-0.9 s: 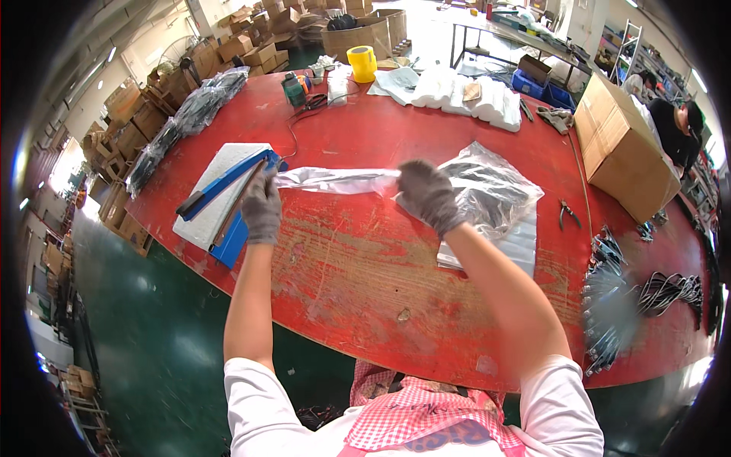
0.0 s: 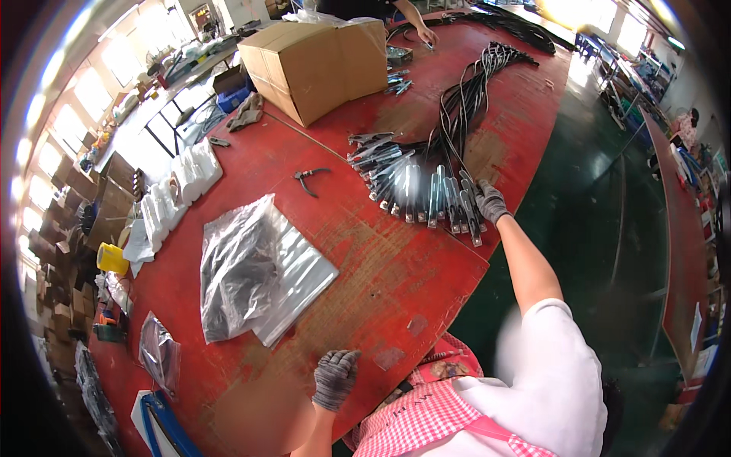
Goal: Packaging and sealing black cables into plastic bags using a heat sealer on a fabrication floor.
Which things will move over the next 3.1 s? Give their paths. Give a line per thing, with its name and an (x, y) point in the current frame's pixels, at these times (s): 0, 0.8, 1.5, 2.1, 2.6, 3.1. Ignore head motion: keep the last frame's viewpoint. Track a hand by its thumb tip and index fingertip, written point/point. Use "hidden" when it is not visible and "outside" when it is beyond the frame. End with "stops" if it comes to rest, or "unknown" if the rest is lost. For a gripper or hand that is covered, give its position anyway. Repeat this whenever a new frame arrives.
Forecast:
black cable with metal clamp: (457, 154) (378, 237) (209, 305) (292, 355) (302, 358) (349, 367)
left hand: (353, 361)/(356, 356) (367, 266)/(360, 256) (164, 400)/(176, 409) (214, 372)/(241, 391) (293, 379)/(283, 370) (392, 402)/(388, 389)
right hand: (475, 187)/(479, 181) (342, 355)/(340, 334) (365, 242)/(373, 238) (343, 232)/(343, 228) (366, 370)/(373, 373) (398, 346)/(394, 349)

